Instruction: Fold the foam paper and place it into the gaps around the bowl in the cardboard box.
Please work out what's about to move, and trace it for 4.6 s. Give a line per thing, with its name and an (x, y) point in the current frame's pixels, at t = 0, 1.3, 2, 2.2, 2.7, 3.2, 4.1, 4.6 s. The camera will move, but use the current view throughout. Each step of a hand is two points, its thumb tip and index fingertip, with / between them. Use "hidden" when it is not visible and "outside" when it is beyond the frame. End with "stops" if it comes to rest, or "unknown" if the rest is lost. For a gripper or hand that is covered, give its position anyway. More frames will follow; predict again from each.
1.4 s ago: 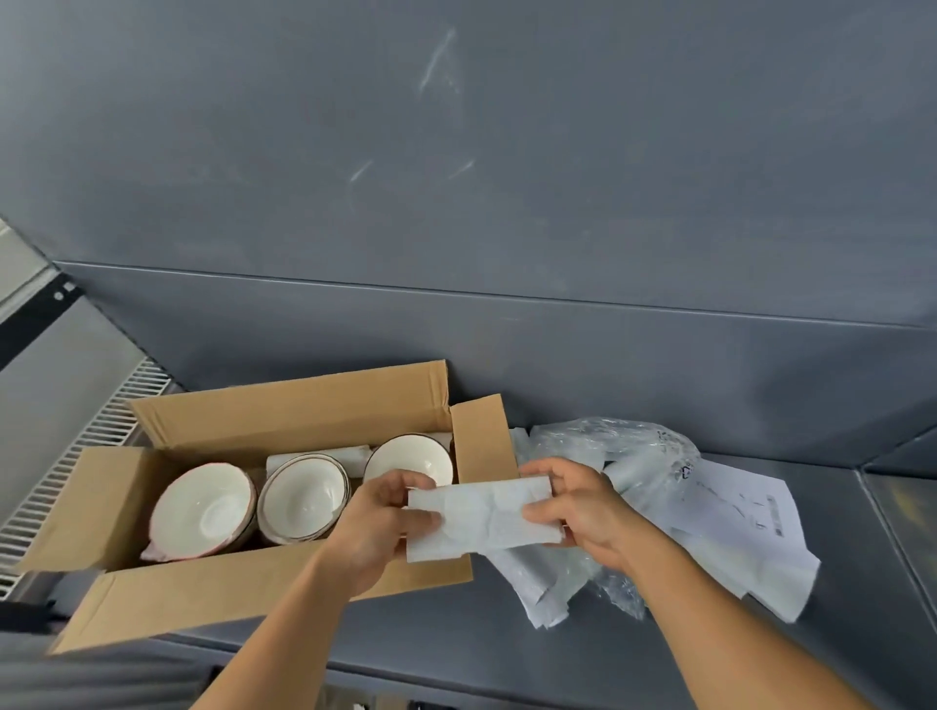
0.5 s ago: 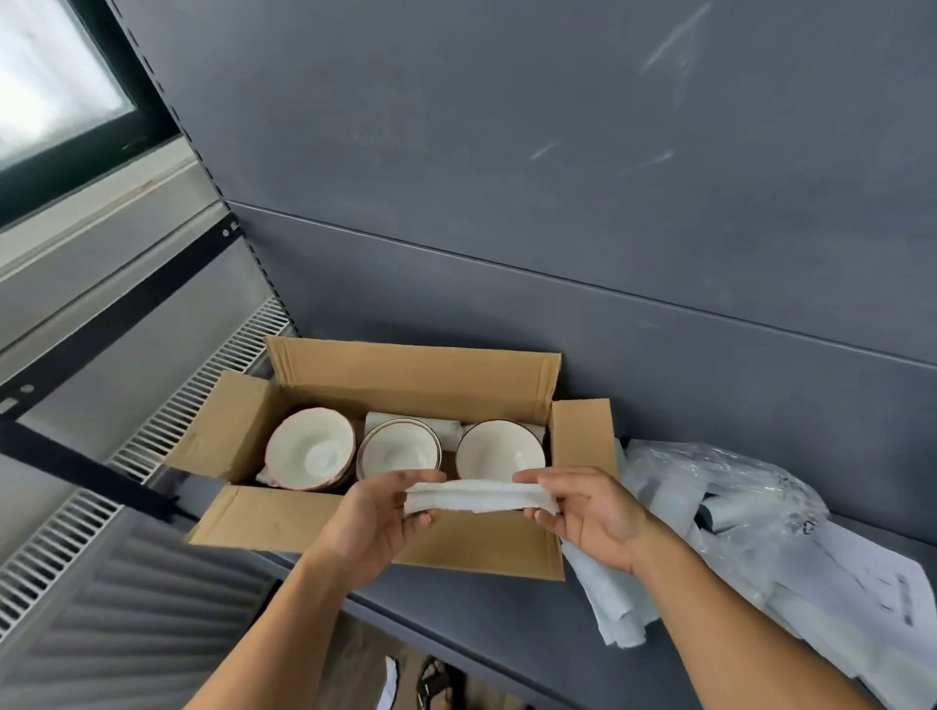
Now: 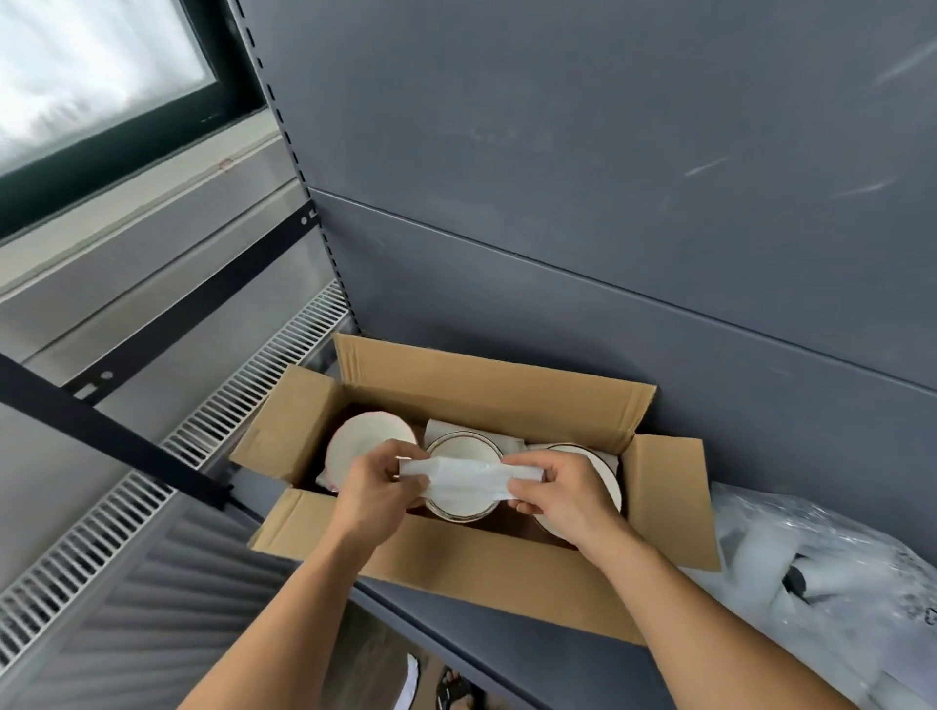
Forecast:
white foam sheet: (468, 477) (401, 419) (411, 424) stops
white foam sheet: hidden hidden hidden hidden hidden hidden (808, 582) (787, 576)
left hand: (422, 479)/(427, 460) (356, 387)/(357, 399) (391, 396)/(383, 423) (390, 401)/(385, 425) (385, 404)/(388, 402) (467, 461)/(467, 454) (787, 627)/(776, 630) (737, 634)/(727, 641)
right hand: (513, 484)/(500, 458) (430, 413)/(423, 408) (415, 430)/(409, 419) (414, 434)/(411, 430) (437, 429)/(426, 413) (518, 464)/(522, 470) (880, 632)/(858, 611) (760, 597)/(722, 567)

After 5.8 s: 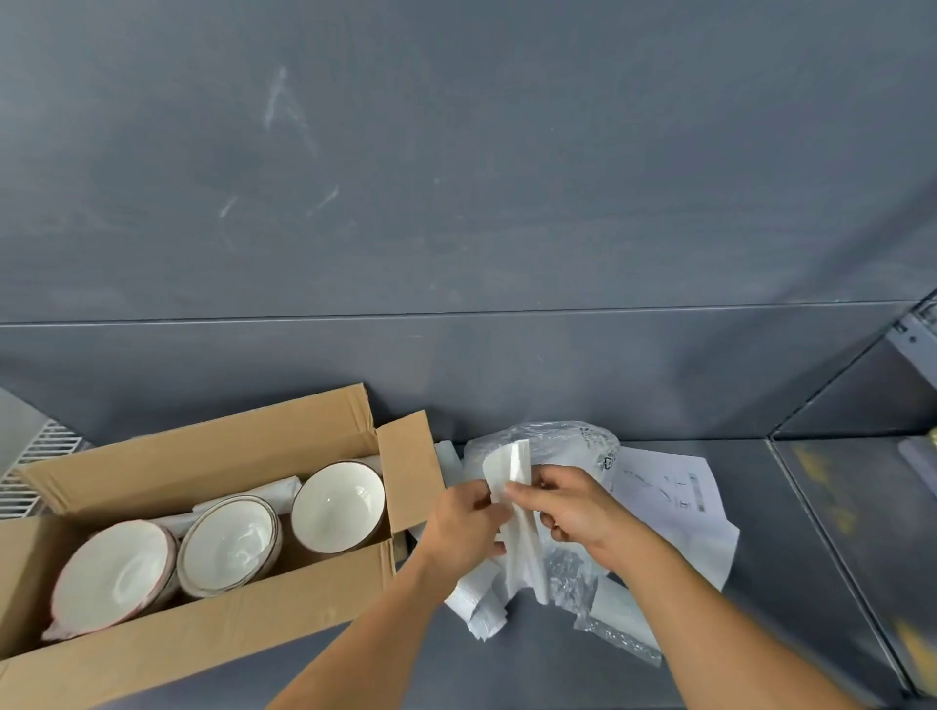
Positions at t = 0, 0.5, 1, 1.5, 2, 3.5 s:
white foam sheet: (517, 515) (493, 540) (504, 515) (475, 505) (382, 512) (6, 563)
left hand: (509, 506)/(507, 517) (462, 495)/(464, 505) (458, 502)/(456, 498) (435, 516)/(442, 506) (342, 533)/(351, 526) outside
right hand: (502, 485)/(506, 490) (471, 555)/(488, 538) (549, 529)/(542, 515) (527, 504)/(511, 485) (425, 502)/(418, 487) (60, 521)/(56, 518)

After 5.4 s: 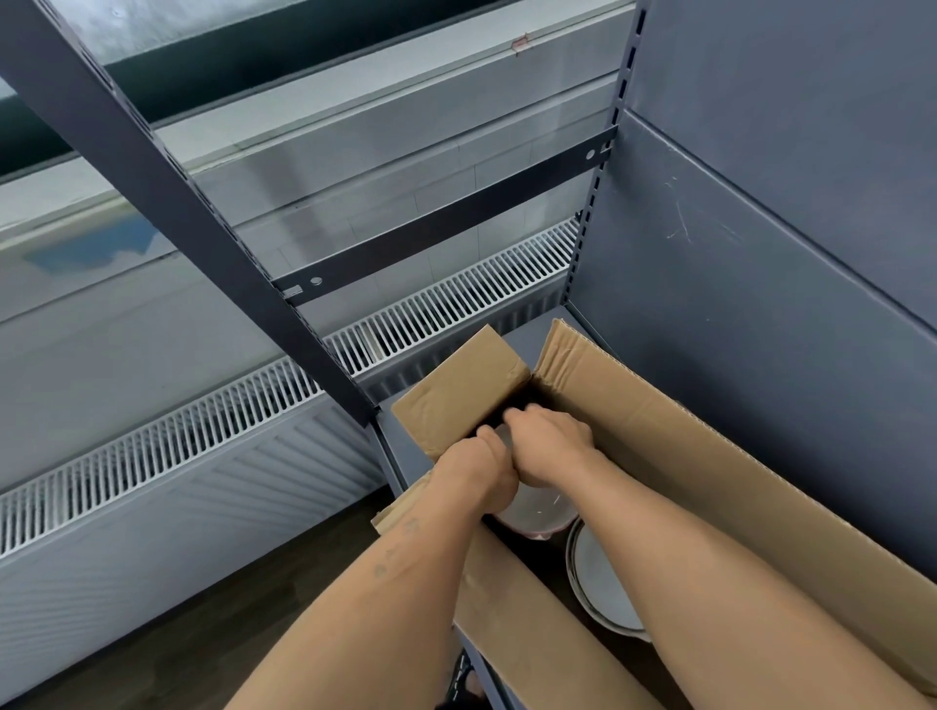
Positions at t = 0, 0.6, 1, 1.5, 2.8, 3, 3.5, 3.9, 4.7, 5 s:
white foam sheet: (501, 433) (486, 457) (477, 473) (477, 473) hidden hidden hidden hidden hidden hidden
left hand: (495, 461)/(482, 444) (504, 469)/(500, 456) (591, 528)/(558, 557) outside outside outside outside outside outside outside
right hand: (512, 447)/(509, 424) (545, 436)/(547, 405) (615, 481)/(610, 499) outside outside outside outside outside outside outside

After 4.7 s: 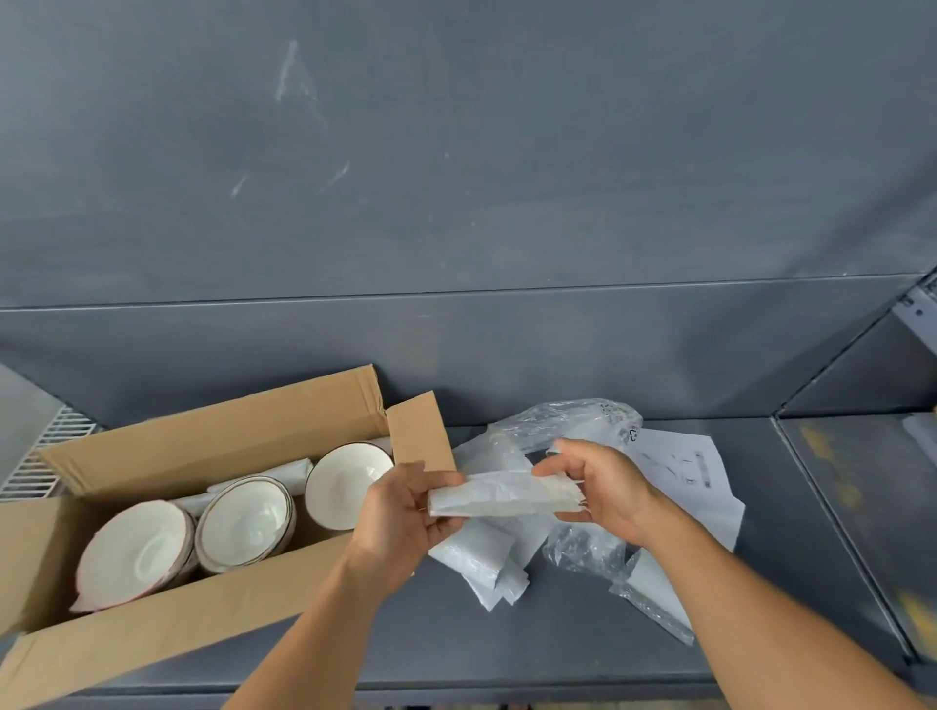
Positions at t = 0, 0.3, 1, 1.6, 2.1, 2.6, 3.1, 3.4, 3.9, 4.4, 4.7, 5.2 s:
white foam sheet: (505, 493) (481, 500) (440, 513) (379, 505) (302, 530) (184, 569) (135, 591) (146, 597) (152, 599) (133, 605) (136, 609) (148, 603)
left hand: (434, 477)/(465, 485) (447, 519)/(444, 480) (395, 518)/(402, 506) (332, 523)/(344, 508) (255, 545)/(257, 529) (128, 582)/(140, 567) (62, 605)/(84, 586) (76, 598)/(78, 604) (109, 601)/(95, 626) (105, 609)/(91, 635) (102, 616)/(102, 622) (124, 610)/(132, 615)
right hand: (549, 458)/(529, 476) (521, 500)/(511, 472) (478, 510)/(465, 486) (423, 497)/(407, 488) (340, 529)/(320, 517) (219, 548)/(204, 543) (163, 576)/(157, 569) (176, 581)/(165, 579) (173, 582)/(165, 592) (94, 616)/(159, 615) (108, 597)/(139, 604) (153, 588)/(174, 605)

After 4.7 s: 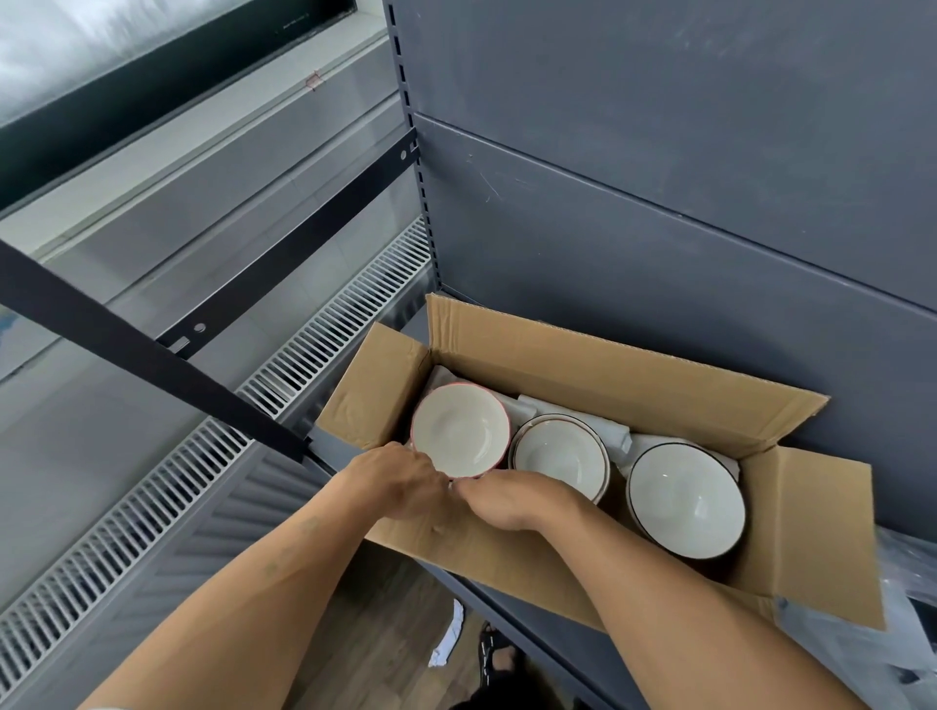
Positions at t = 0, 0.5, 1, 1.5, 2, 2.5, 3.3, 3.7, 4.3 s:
white foam sheet: (451, 486) (459, 486) (468, 489) (506, 501) hidden hidden hidden hidden hidden
left hand: (428, 476)/(417, 474) (446, 484)/(436, 480) (444, 463)/(419, 465) (462, 480)/(466, 481) (638, 550)/(644, 556) (917, 704)/(879, 678) outside outside outside
right hand: (454, 477)/(456, 485) (484, 489)/(482, 507) (491, 488)/(500, 519) (595, 494)/(585, 472) (739, 556)/(730, 579) outside outside outside outside

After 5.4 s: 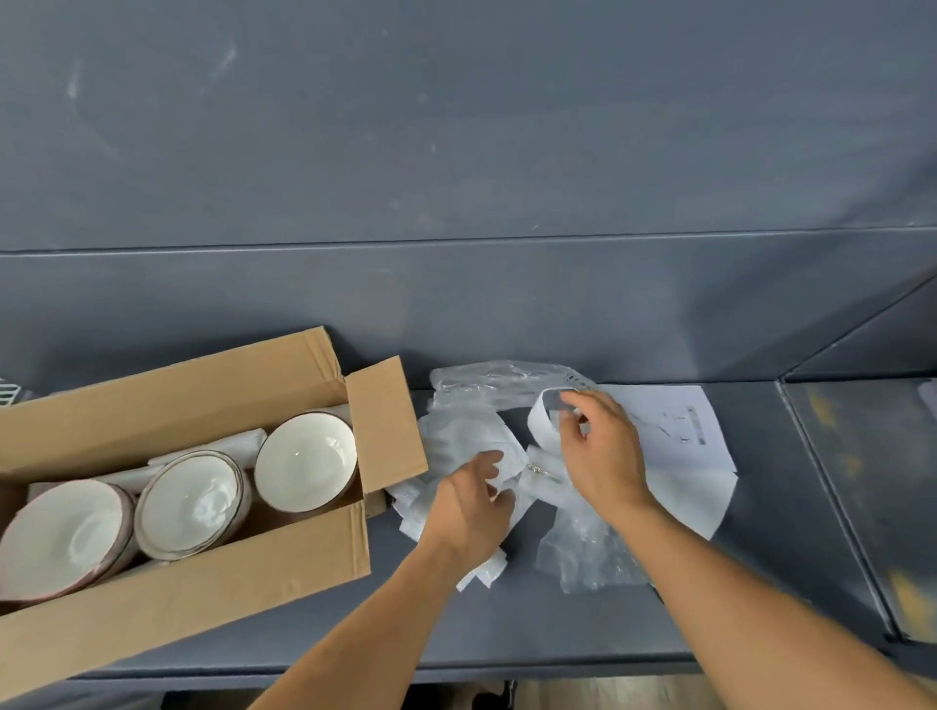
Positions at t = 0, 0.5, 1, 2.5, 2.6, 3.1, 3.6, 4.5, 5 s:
curled white foam sheet: (550, 419) (533, 413) (476, 447) (366, 487) (346, 490) (174, 520) (175, 546) (203, 552) (197, 556)
left hand: (504, 483)/(498, 446) (514, 436)/(498, 407) (446, 462)/(447, 449) (314, 508)/(320, 501) (293, 514)/(299, 504) (114, 547)/(112, 512) (113, 558)/(128, 545) (147, 540)/(167, 534) (143, 556)/(156, 551)
right hand: (571, 410)/(561, 393) (580, 430)/(563, 414) (497, 441)/(504, 405) (388, 492)/(366, 472) (370, 488)/(347, 480) (186, 528)/(161, 519) (177, 539)/(167, 534) (206, 535)/(188, 544) (209, 543)/(187, 552)

